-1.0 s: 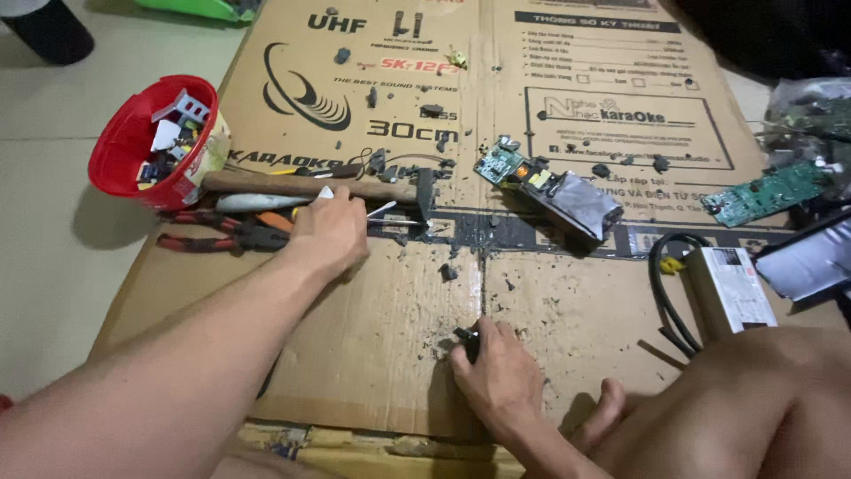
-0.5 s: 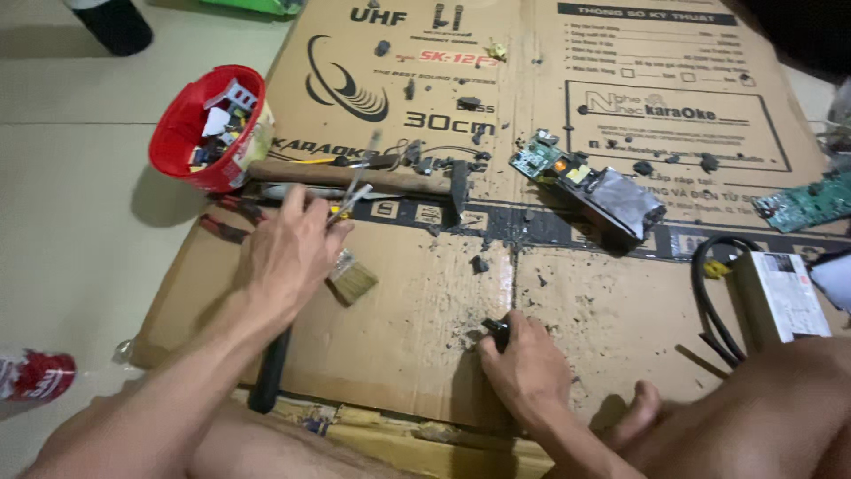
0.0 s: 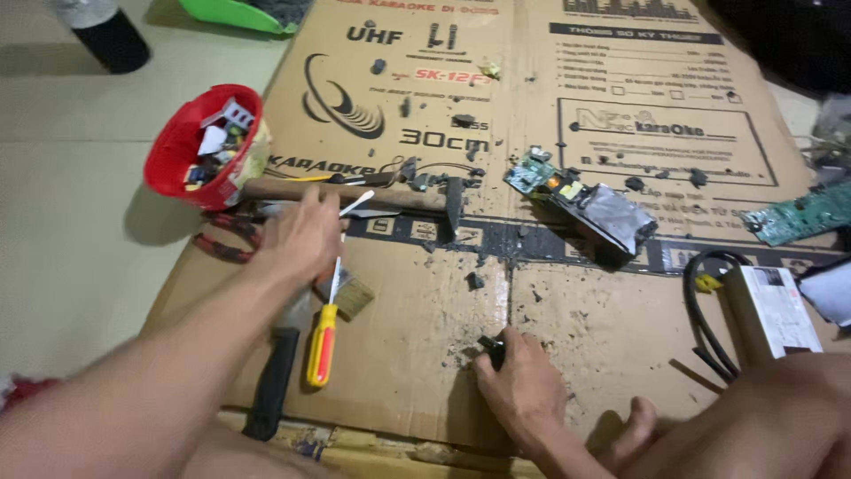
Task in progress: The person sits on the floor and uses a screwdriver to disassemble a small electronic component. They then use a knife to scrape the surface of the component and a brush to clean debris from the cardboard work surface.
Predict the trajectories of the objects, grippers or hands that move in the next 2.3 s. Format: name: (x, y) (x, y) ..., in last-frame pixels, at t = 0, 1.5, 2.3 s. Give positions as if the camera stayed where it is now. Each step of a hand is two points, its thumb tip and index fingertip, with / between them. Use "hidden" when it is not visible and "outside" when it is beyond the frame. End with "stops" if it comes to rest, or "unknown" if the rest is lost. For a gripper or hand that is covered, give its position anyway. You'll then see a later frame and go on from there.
slim flathead screwdriver: (350, 208) (418, 406) hidden
small black component with green circuit board: (493, 350) (448, 378) (457, 352)
left hand: (347, 224)/(332, 218) (420, 436)/(419, 430) (422, 474)/(440, 415)
right hand: (482, 355)/(503, 350) (460, 394)/(460, 373) (464, 380)/(468, 354)

